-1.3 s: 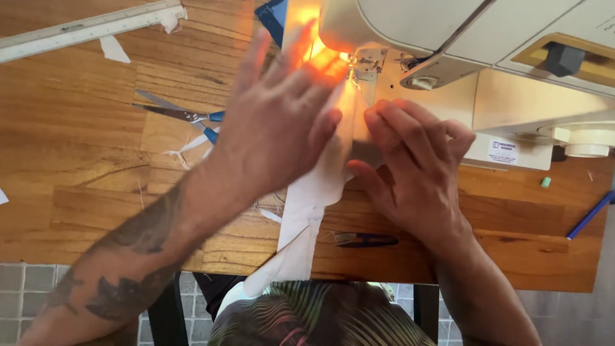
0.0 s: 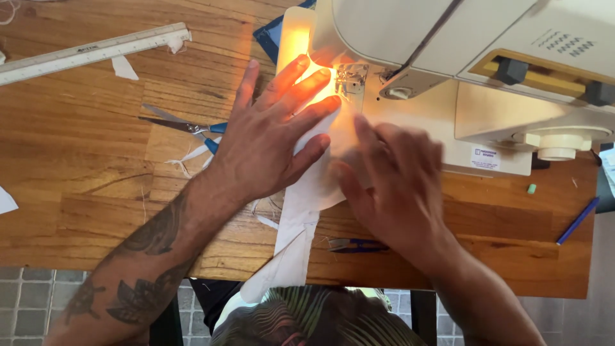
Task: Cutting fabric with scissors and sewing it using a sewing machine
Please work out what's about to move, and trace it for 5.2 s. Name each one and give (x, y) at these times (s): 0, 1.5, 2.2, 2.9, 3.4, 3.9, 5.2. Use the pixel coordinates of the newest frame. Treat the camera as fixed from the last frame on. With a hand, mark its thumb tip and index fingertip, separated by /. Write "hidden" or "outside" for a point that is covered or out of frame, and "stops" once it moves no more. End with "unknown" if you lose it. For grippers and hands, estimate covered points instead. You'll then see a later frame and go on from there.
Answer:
white fabric piece: (315, 183) (320, 165) (320, 162) (316, 183) (322, 184) (322, 169) (315, 171)
left hand: (329, 138)/(335, 104) (317, 118)/(324, 69) (296, 143)/(272, 161) (322, 234)/(320, 227) (307, 158)/(298, 136) (320, 136)/(331, 81) (320, 114)/(335, 57)
right hand: (336, 165)/(357, 119) (334, 163)/(364, 95) (338, 172)/(358, 122) (333, 175)/(328, 173) (341, 178)/(336, 185) (333, 177)/(335, 186) (334, 164)/(330, 156)

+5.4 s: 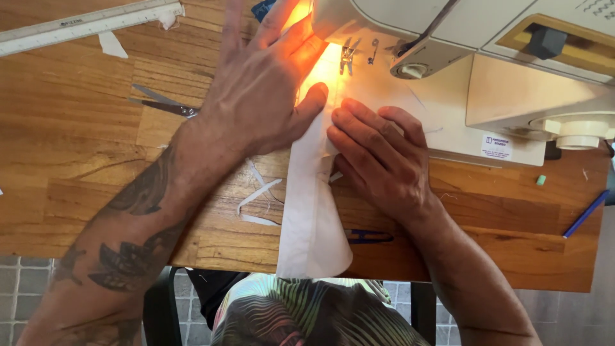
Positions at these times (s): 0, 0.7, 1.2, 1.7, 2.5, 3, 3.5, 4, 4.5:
left hand: (323, 85)/(329, 43) (324, 108)/(331, 53) (327, 96)/(332, 39) (329, 100)/(332, 47) (329, 84)/(330, 44) (327, 73)/(336, 32) (337, 77)/(328, 44) (337, 83)/(330, 53) (332, 85)/(331, 44)
right hand: (335, 145)/(331, 133) (342, 132)/(334, 112) (336, 131)/(334, 121) (342, 124)/(337, 114) (352, 127)/(346, 101) (358, 125)/(351, 102) (346, 148)/(385, 73) (416, 78)/(425, 95) (421, 84)/(424, 100)

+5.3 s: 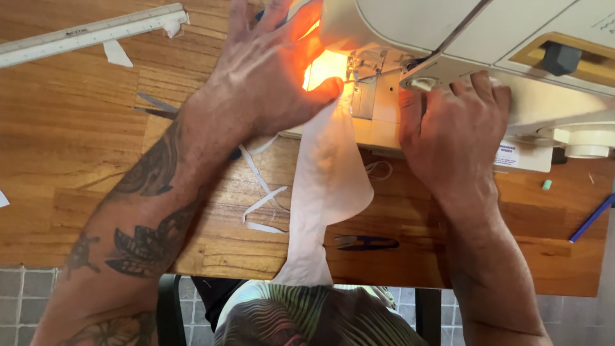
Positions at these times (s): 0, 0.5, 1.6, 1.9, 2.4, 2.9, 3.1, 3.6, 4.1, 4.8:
left hand: (339, 83)/(332, 43) (339, 71)/(322, 24) (357, 182)/(346, 178) (339, 185)/(332, 180) (325, 81)/(369, 39) (321, 69)/(304, 84) (324, 60)/(320, 69) (322, 63)/(325, 75) (327, 99)/(340, 56) (330, 86)/(336, 59)
right hand: (411, 88)/(434, 110) (419, 90)/(437, 117) (400, 177)/(401, 172) (398, 177)/(404, 173) (320, 181)/(350, 110) (318, 178)/(352, 110) (317, 175)/(353, 104) (318, 177)/(351, 99) (316, 182)/(352, 98) (327, 182)/(346, 106)

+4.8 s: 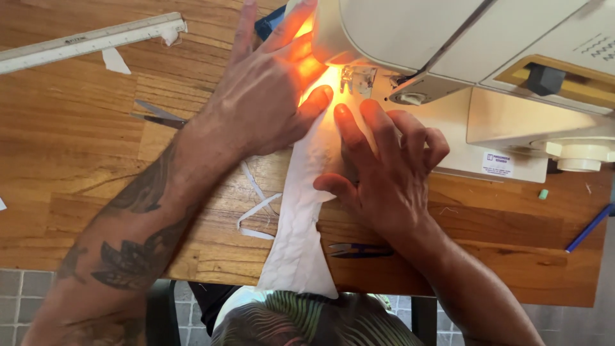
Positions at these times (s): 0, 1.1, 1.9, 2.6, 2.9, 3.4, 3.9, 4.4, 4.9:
white fabric piece: (315, 163) (308, 176) (312, 172) (316, 172) (316, 171) (317, 165) stops
left hand: (325, 94)/(332, 67) (321, 109)/(336, 62) (328, 111)/(334, 62) (328, 112)/(333, 60) (329, 121)/(338, 59) (326, 120)/(339, 62) (319, 110)/(334, 61) (320, 106)/(327, 63) (320, 122)/(334, 60)
right hand: (319, 190)/(341, 114) (319, 184)/(346, 107) (337, 170)/(359, 106) (359, 141)/(371, 100) (361, 140)/(372, 98) (381, 135)/(380, 93) (392, 125)/(389, 105) (406, 140)/(369, 122) (342, 160)/(343, 121)

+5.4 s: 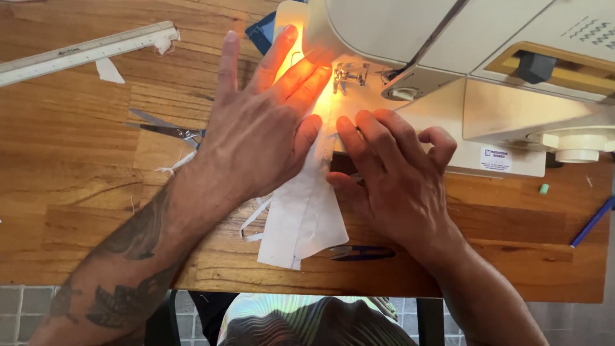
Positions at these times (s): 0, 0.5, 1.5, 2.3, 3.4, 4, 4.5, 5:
white fabric piece: (315, 165) (314, 163) (317, 157) (318, 148) (319, 151) (317, 144) (323, 155) (335, 160)
left hand: (316, 124)/(330, 64) (320, 111)/(328, 62) (305, 106)/(324, 61) (307, 90)/(313, 73) (311, 100)/(324, 60) (309, 180)/(286, 165) (322, 201)/(315, 182) (320, 213)/(310, 192)
right hand: (331, 172)/(345, 131) (328, 173)/(348, 122) (343, 159)/(366, 96) (377, 125)/(366, 85) (338, 132)/(345, 129) (405, 194)/(410, 208) (355, 177)/(340, 179) (394, 201)/(418, 197)

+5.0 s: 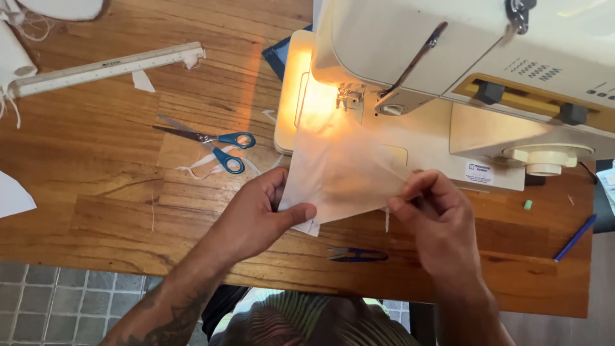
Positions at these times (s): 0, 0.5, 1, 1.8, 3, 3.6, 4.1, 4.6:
white fabric piece: (336, 163) (319, 152) (319, 145) (333, 144) (332, 140) (335, 140) (336, 132) (348, 128)
left hand: (322, 209)/(313, 191) (309, 119)/(306, 82) (307, 102)/(346, 73) (329, 134)/(337, 97) (313, 139)/(328, 95) (323, 139)/(334, 99) (323, 139)/(332, 94) (328, 135)/(332, 85)
right hand: (388, 202)/(408, 199) (321, 190)/(348, 139) (301, 186)/(339, 127) (309, 184)/(343, 118) (319, 187)/(347, 128) (321, 196)/(340, 129) (325, 185)/(344, 121) (377, 134)/(376, 120)

